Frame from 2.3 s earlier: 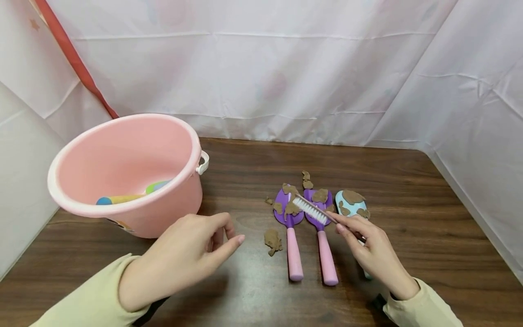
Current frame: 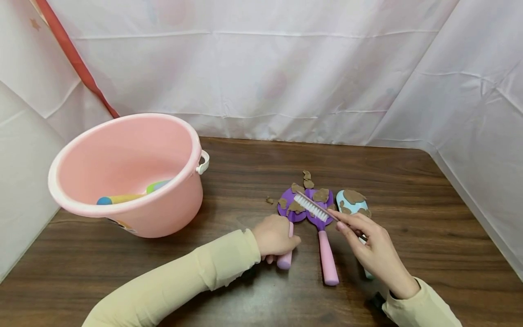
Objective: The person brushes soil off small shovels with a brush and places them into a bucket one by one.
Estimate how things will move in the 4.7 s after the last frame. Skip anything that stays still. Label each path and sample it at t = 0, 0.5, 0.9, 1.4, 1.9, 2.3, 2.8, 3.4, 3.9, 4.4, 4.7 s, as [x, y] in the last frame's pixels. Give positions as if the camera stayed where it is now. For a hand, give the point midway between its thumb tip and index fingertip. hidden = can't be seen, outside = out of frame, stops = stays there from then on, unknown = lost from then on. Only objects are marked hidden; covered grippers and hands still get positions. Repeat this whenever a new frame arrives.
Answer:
pink brush with white bristles: [320, 209] [322, 209] [322, 209] [322, 207] [311, 206] [300, 208] [295, 206] [297, 196] [298, 190] [302, 186] [306, 180]
pointed purple shovel with pink handle: [291, 223] [287, 221] [283, 220] [280, 215] stops
left hand: [284, 247] [281, 244] [274, 243] [271, 238] stops
right hand: [328, 220] [330, 220] [329, 220] [329, 218] [320, 218] [309, 221] [303, 217] [305, 206] [308, 199] [310, 196] [315, 191]

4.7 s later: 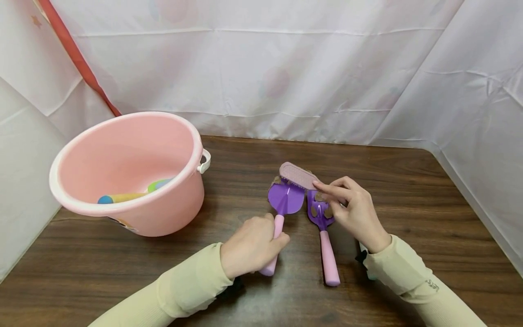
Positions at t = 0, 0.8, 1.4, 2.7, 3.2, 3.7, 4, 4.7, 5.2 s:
pink brush with white bristles: [308, 180] [303, 192] [295, 200] [308, 179] [292, 205] [308, 179] [310, 177] [319, 193] [297, 219]
left hand: [272, 238] [272, 240] [274, 241] [270, 242] [270, 239] [269, 243] [269, 244] [263, 234] [269, 234]
right hand: [317, 191] [312, 204] [302, 210] [314, 193] [301, 216] [313, 192] [316, 188] [322, 208] [300, 229]

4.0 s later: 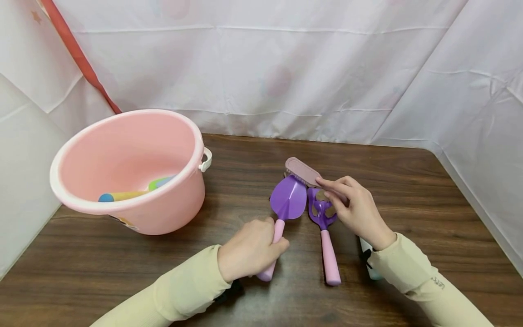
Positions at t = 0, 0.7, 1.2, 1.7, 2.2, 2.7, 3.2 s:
pink brush with white bristles: [312, 177] [321, 193] [299, 219] [305, 209] [317, 182] [310, 202] [300, 215]
pointed purple shovel with pink handle: [280, 221] [273, 211] [279, 212] [280, 214] [283, 218] [280, 212] [282, 216]
left hand: [271, 243] [264, 234] [271, 233] [271, 235] stops
right hand: [318, 188] [323, 208] [301, 229] [304, 216] [318, 191] [309, 212] [300, 220]

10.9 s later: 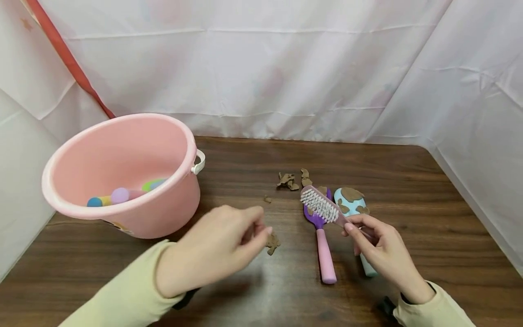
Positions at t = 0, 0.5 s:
left hand: [255, 236] [290, 241]

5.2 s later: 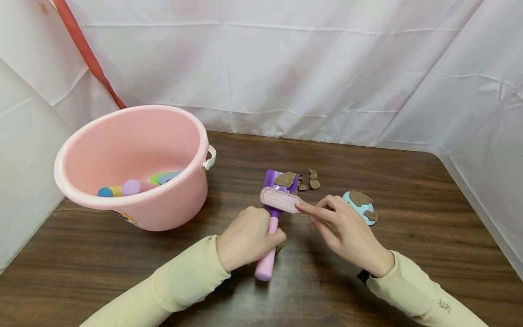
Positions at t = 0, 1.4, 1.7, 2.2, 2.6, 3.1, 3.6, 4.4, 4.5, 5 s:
pink brush with white bristles: [292, 203] [307, 183] [314, 176] [304, 196] [300, 207] [306, 193] [323, 181] [302, 206] [304, 204] [317, 184]
square purple shovel with pink handle: [274, 220] [277, 224] [277, 225] [277, 222] [277, 223] [279, 223] [279, 228] [279, 226] [280, 226] [281, 231]
left hand: [265, 236] [267, 243] [267, 243] [267, 239] [267, 239] [269, 240] [270, 245] [270, 243] [271, 243] [271, 247]
right hand: [300, 212] [318, 193] [322, 188] [314, 205] [308, 215] [315, 201] [328, 191] [311, 216] [313, 213] [325, 196]

